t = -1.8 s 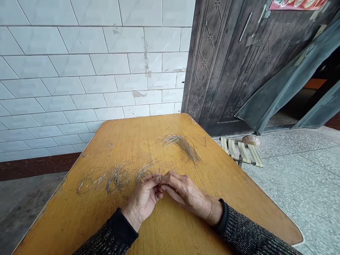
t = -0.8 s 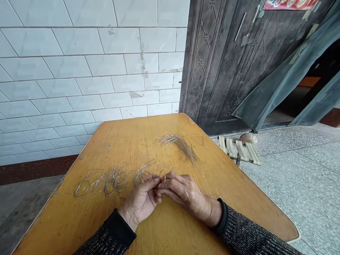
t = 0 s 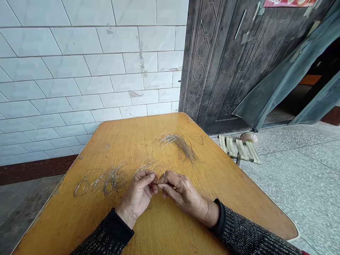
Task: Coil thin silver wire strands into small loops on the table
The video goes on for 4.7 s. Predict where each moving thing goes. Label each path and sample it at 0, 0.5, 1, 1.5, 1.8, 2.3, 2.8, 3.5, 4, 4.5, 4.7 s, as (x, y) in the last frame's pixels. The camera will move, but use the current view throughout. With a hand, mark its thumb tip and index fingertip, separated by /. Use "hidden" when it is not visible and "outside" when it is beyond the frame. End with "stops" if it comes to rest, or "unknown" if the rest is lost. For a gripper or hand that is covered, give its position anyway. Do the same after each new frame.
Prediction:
right hand: (161, 185)/(161, 192) (164, 174)/(163, 172) (164, 177)/(163, 173) (166, 172)/(165, 168) (165, 171)/(165, 169) (169, 163)/(170, 163) (173, 160)/(172, 169) (183, 154)/(180, 164) (166, 167)/(171, 178) (164, 169)/(170, 179) (162, 175)/(163, 180)

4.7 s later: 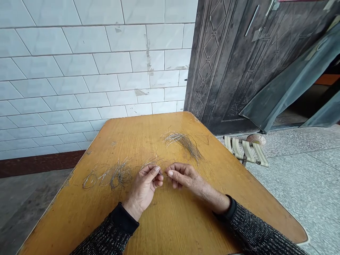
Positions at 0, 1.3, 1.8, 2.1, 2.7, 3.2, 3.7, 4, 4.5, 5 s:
thin silver wire strand: (165, 174) (164, 177) (163, 180) (163, 181) (161, 181) (160, 183) (159, 183) (157, 177) (162, 167) (162, 168)
left hand: (161, 169)/(159, 171) (159, 167)/(158, 173) (158, 167)/(156, 176) (157, 166)/(156, 176) (157, 166)/(155, 174) (155, 166)/(153, 176) (151, 164)/(150, 174) (146, 159)/(145, 163) (159, 166)/(159, 170) (157, 165)/(157, 169)
right hand: (167, 171)/(169, 177) (165, 175)/(173, 183) (165, 179)/(172, 186) (165, 180)/(171, 186) (166, 181)/(171, 186) (165, 184)/(170, 188) (164, 185)/(170, 189) (165, 182)/(171, 187) (173, 161)/(168, 174) (166, 176)/(168, 168)

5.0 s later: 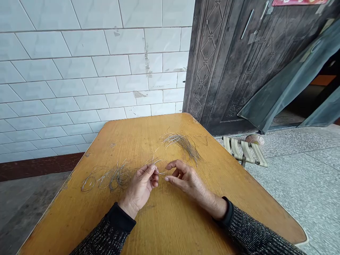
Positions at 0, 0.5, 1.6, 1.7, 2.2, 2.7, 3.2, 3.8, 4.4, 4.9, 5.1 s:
thin silver wire strand: (161, 170) (163, 174) (164, 172) (164, 172) (162, 166) (166, 169) (165, 164) (149, 174) (149, 176) hidden hidden
left hand: (156, 167)/(156, 171) (158, 168)/(158, 172) (161, 171)/(158, 173) (161, 172)/(158, 173) (159, 170)/(157, 170) (161, 171)/(160, 171) (155, 166)/(155, 165) (134, 156)/(135, 155) (139, 158)/(139, 158) (143, 159)/(144, 158) (150, 164)/(151, 164)
right hand: (165, 177)/(167, 170) (167, 175)/(168, 179) (169, 178)/(166, 181) (170, 179)/(166, 181) (170, 169)/(169, 165) (171, 165)/(172, 171) (171, 165)/(173, 172) (153, 169)/(158, 174) (157, 174)/(157, 178) (195, 136)/(193, 138) (201, 140)/(198, 140)

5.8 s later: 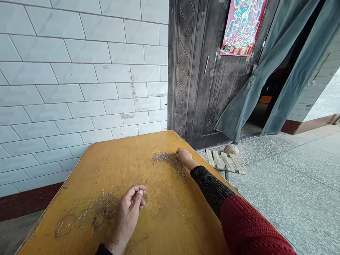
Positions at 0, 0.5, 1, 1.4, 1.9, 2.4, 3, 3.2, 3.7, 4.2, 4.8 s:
thin silver wire strand: hidden (172, 157) (172, 155) (178, 153) (153, 205) (143, 192) (145, 188) (148, 187) (149, 183) (151, 185) (152, 187)
left hand: (143, 190)/(146, 191) (144, 191)/(148, 192) (144, 192)/(148, 192) (144, 192)/(148, 192) (153, 198)/(156, 196) (139, 187)/(139, 189) (145, 190)/(145, 192) (144, 191)/(146, 190) (147, 197)/(150, 186) (148, 198)/(153, 191) (148, 198)/(154, 193)

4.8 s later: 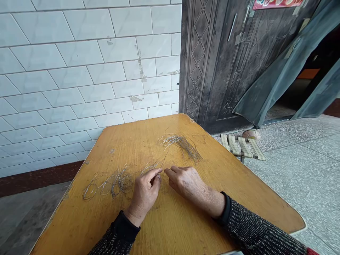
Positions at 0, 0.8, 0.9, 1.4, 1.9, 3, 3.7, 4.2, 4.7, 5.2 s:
thin silver wire strand: (162, 166) (163, 169) (163, 169) (162, 167) (162, 169) (162, 167) (162, 167) (160, 166) (161, 167) (167, 173)
left hand: (158, 175)/(164, 171) (161, 180)/(168, 186) (162, 180)/(168, 185) (163, 176)/(166, 174) (167, 178)/(171, 179) (160, 175)/(159, 173) (158, 175)/(159, 173) (156, 173)/(156, 171) (158, 173)/(156, 173) (165, 177)/(164, 180)
right hand: (173, 175)/(169, 177) (168, 173)/(166, 177) (168, 173)/(166, 176) (169, 172)/(166, 174) (169, 173)/(166, 176) (168, 166)/(170, 171) (169, 166)/(169, 171) (169, 168)/(167, 167) (169, 166)/(171, 173) (175, 162)/(168, 161)

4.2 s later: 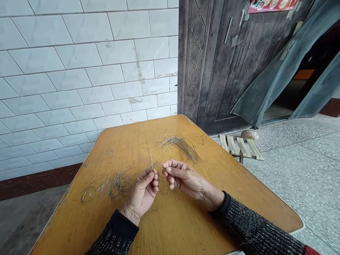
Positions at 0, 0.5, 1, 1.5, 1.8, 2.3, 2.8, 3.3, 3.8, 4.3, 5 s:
thin silver wire strand: (158, 168) (160, 169) (166, 174) (167, 177) (165, 175) (166, 175) (165, 176) (165, 175) (161, 167) (163, 170) (160, 172)
left hand: (155, 175)/(155, 173) (156, 175)/(155, 175) (164, 179)/(163, 181) (164, 179)/(163, 179) (165, 179)/(163, 178) (168, 183)/(165, 181) (169, 185)/(163, 185) (171, 183)/(165, 184) (164, 178)/(160, 178) (162, 175)/(160, 175) (156, 171)/(153, 173)
right hand: (168, 169)/(165, 169) (167, 168)/(169, 174) (174, 163)/(167, 162) (167, 171)/(164, 163) (168, 168)/(167, 163) (168, 168)/(166, 164) (166, 169)/(164, 165) (166, 169)/(164, 166) (167, 166)/(167, 171) (168, 168)/(168, 171) (163, 180)/(162, 179)

